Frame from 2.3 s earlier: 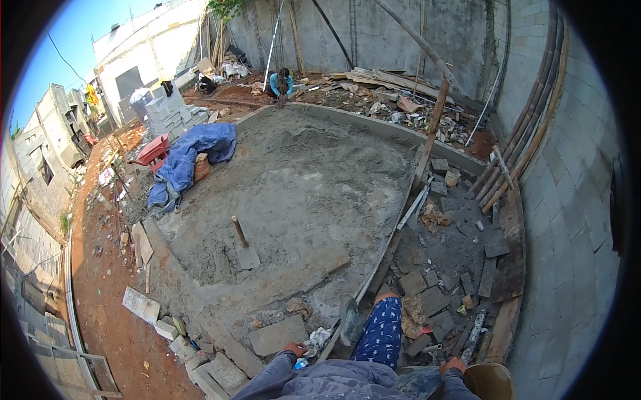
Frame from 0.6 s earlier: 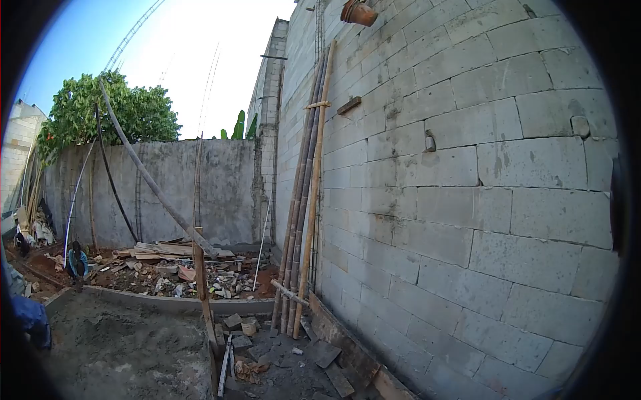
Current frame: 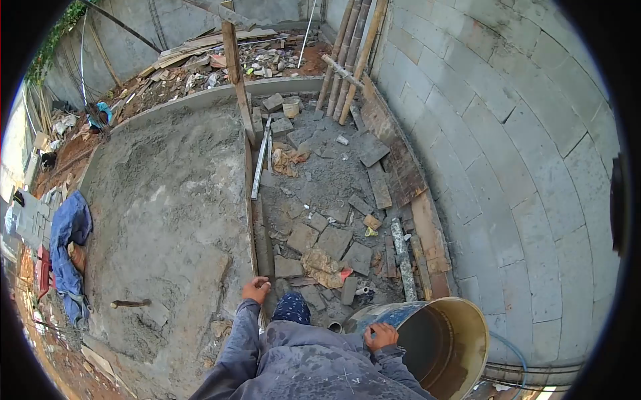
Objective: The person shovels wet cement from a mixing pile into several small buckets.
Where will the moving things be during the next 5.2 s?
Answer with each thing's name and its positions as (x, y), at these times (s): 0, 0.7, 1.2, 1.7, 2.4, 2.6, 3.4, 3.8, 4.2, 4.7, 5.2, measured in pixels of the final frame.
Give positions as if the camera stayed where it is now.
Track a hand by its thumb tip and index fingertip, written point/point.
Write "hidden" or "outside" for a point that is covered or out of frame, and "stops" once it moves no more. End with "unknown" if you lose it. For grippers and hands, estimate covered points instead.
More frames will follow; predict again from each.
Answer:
small cement-stained orange bucket: hidden hidden hidden hidden outside outside outside outside (256, 77) (168, 170) (106, 235)

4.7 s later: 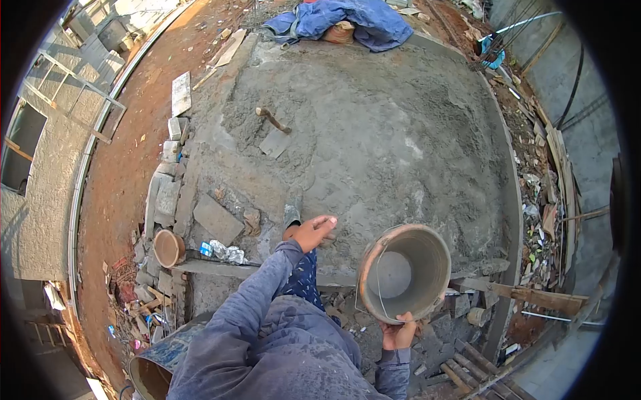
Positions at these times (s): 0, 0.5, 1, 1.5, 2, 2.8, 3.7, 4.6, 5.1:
small cement-stained orange bucket: (405, 273) (335, 124) (341, 86) (360, 105) (360, 111) (354, 131) (344, 156) (334, 95) (326, 87)
left hand: (331, 220)/(334, 219) (304, 98)/(302, 109) (321, 89)/(310, 86) (350, 106)/(342, 105) (350, 112)/(342, 109) (342, 136)/(337, 135) (334, 168)/(328, 168) (316, 133)/(311, 138) (313, 201)/(303, 204)
right hand: (401, 315)/(398, 306) (360, 152)/(365, 148) (368, 88)/(369, 77) (375, 101)/(374, 95) (374, 109)/(372, 104) (369, 127)/(369, 123) (361, 152)/(361, 149) (346, 97)/(351, 97) (338, 89)/(343, 86)

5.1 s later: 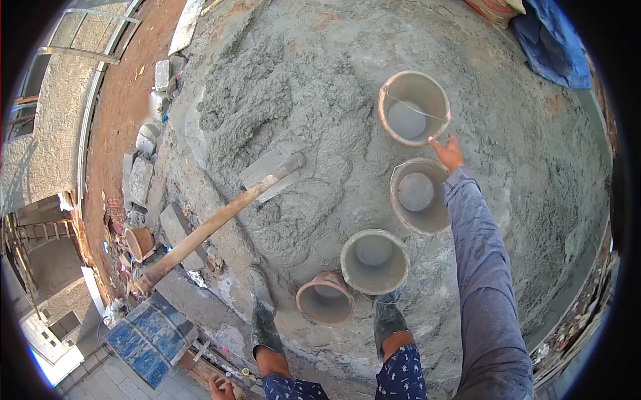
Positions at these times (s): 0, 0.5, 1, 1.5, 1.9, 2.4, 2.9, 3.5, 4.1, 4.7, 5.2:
wooden-handled hoe: (222, 216) (222, 216) (222, 216) (222, 216) (221, 205) (152, 146) (227, 81) (236, 96) (164, 112) (290, 31) (180, 127)

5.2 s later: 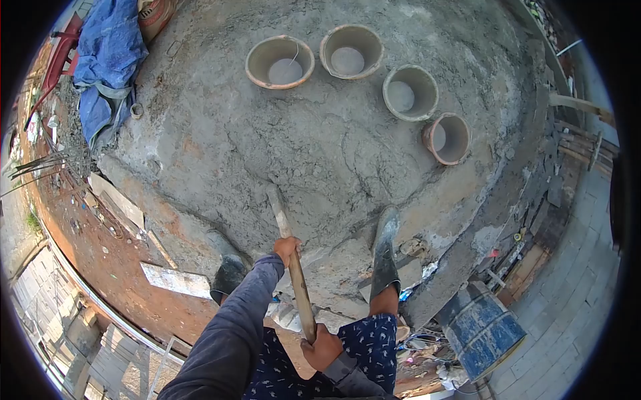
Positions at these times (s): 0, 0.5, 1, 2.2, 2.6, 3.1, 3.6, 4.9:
wooden-handled hoe: (293, 260) (339, 237) (380, 100) (311, 251) (356, 180) (343, 49) (221, 142) (263, 119)
left hand: (300, 241)/(298, 243) (344, 178)/(338, 178) (390, 76)/(381, 75) (322, 228)/(318, 229) (367, 143)/(358, 140) (412, 62)/(388, 44) (246, 134)/(231, 133) (273, 94)/(262, 92)
right hand: (304, 341)/(316, 331) (382, 374)/(363, 348) (395, 211)/(398, 188) (297, 342)/(296, 328) (367, 376)/(359, 338) (363, 214)/(370, 204) (271, 271)/(277, 257) (306, 246)/(311, 220)

